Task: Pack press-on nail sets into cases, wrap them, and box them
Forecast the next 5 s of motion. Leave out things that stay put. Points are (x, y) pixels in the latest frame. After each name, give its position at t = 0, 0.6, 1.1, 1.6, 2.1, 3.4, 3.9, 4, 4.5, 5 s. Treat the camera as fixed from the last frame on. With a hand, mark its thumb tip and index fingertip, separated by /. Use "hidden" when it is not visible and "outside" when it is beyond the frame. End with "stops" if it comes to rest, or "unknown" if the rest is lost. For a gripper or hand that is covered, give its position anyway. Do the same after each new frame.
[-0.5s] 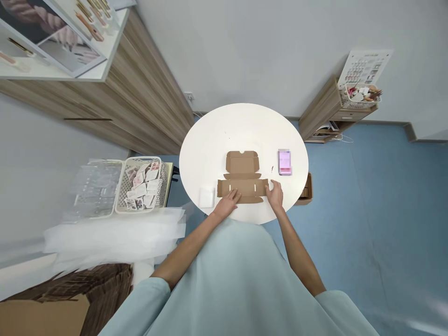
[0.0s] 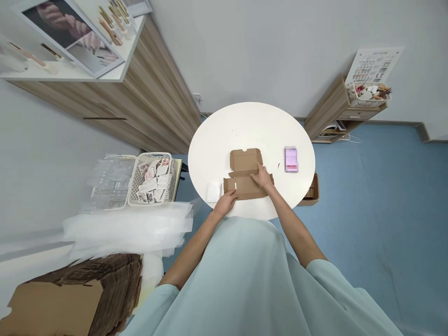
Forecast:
left hand: (235, 199)/(239, 197) (232, 196)/(231, 180) (231, 192)/(233, 182) (231, 191)/(230, 190) (236, 188)/(233, 189) (235, 192)/(236, 191) (234, 191)/(235, 190) (234, 191)/(235, 191) (216, 194)/(206, 192) (216, 194)/(209, 193)
right hand: (252, 174)/(257, 162) (251, 198)/(254, 174) (251, 196)/(253, 174) (251, 197)/(253, 175) (251, 198)/(253, 174) (259, 186)/(260, 188) (263, 187)/(262, 189) (263, 187)/(262, 188) (264, 189)/(264, 195) (259, 190)/(258, 193)

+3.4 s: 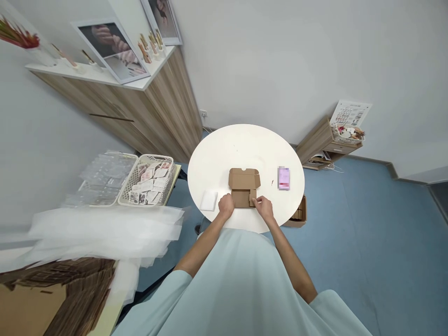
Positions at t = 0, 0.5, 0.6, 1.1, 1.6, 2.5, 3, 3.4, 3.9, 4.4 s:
white foam-wrapped nail case: (209, 201) (209, 201) (209, 201) (210, 201) (215, 198) (247, 196) (247, 195) (247, 194) stops
left hand: (231, 203)/(231, 202) (230, 202)/(231, 201) (230, 202)/(231, 202) (212, 203)/(202, 200) (212, 202)/(205, 200) (240, 194)/(237, 192) (239, 201)/(240, 196) (239, 201)/(241, 197) (235, 179)/(226, 173) (237, 179)/(229, 169)
right hand: (254, 199)/(255, 202) (258, 200)/(256, 202) (257, 201)/(256, 202) (258, 201)/(258, 208) (254, 202)/(253, 205) (250, 195)/(248, 196) (250, 201)/(247, 198) (249, 199)/(247, 199) (253, 181)/(262, 176) (256, 181)/(264, 171)

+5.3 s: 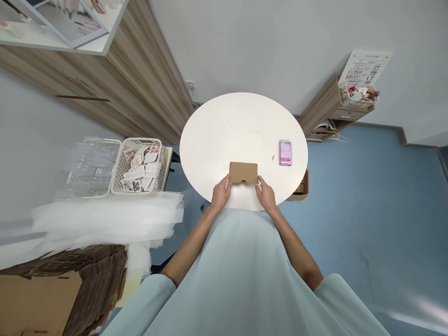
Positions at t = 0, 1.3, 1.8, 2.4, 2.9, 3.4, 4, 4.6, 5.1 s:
brown cardboard mailer box: (244, 174) (243, 177) (247, 185) (246, 183) (246, 183) (246, 183) (247, 210) (283, 226) (337, 218)
left hand: (230, 183)/(231, 173) (230, 188)/(229, 180) (230, 186)/(229, 184) (231, 186)/(231, 181) (232, 186)/(231, 181) (233, 185)/(231, 183) (236, 219)/(235, 216) (273, 237)/(267, 227) (331, 224)/(319, 219)
right hand: (256, 185)/(257, 175) (255, 187)/(254, 180) (262, 184)/(260, 188) (262, 183)/(260, 179) (261, 183)/(260, 181) (261, 183)/(259, 182) (260, 218)/(259, 218) (299, 242)/(298, 238) (361, 232)/(355, 229)

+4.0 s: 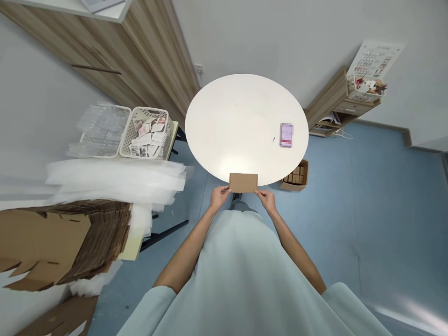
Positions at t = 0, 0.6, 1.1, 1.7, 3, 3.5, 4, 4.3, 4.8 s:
brown cardboard mailer box: (244, 183) (277, 199) (330, 197) (335, 176) (309, 162) (305, 165) (309, 166) stops
left hand: (232, 189)/(232, 188) (266, 204)/(261, 198) (322, 200)/(311, 198) (325, 179)/(320, 180) (309, 164)/(308, 164) (306, 166)/(305, 166) (323, 161)/(319, 162) (345, 155)/(338, 156) (365, 157)/(353, 157)
right hand: (255, 190)/(254, 191) (289, 212)/(289, 210) (349, 208)/(345, 207) (348, 182)/(348, 184) (309, 167)/(310, 167) (305, 170)/(306, 170) (324, 165)/(325, 165) (346, 160)/(345, 160) (365, 161)/(365, 162)

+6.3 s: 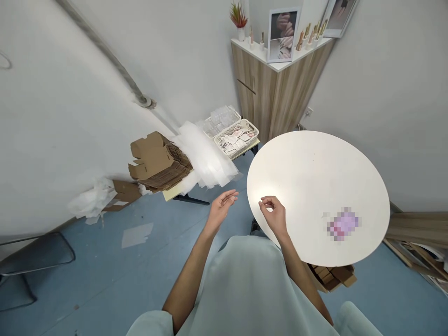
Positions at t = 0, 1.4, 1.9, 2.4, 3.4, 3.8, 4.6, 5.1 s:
press-on nail set card: hidden hidden (223, 127) (256, 150) (255, 155) (252, 158) (239, 154) (244, 154)
left hand: (235, 195)/(236, 191) (218, 142)/(220, 145) (225, 127)/(225, 131) (252, 143)/(252, 148) (254, 149)/(263, 151) (247, 149)/(250, 153) (239, 145)/(249, 146) (237, 145)/(243, 149)
right hand: (261, 202)/(263, 204) (229, 149)/(231, 154) (236, 146)/(237, 151) (262, 156)/(260, 161) (249, 164)/(248, 167) (256, 164)/(255, 170) (240, 161)/(241, 166) (247, 161)/(246, 167)

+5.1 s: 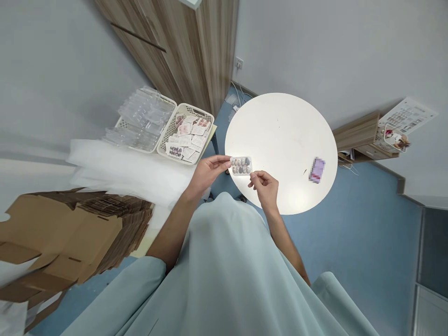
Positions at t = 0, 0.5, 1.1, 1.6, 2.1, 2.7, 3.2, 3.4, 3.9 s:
press-on nail set card: (242, 166) (244, 169) (245, 171) (250, 169) (254, 170) (254, 167) (268, 166) (255, 175) (242, 175)
left hand: (234, 162)/(233, 159) (240, 165)/(237, 163) (238, 163)/(239, 174) (244, 168)/(245, 160) (251, 169)/(254, 159) (260, 171)/(253, 159) (229, 142)/(250, 150) (239, 147)/(247, 145) (231, 141)/(245, 141)
right hand: (251, 174)/(250, 179) (251, 172)/(252, 171) (257, 171)/(254, 173) (258, 181)/(256, 180) (258, 180)/(257, 179) (255, 177)/(256, 178) (273, 172)/(269, 179) (263, 180)/(259, 185) (249, 181)/(248, 186)

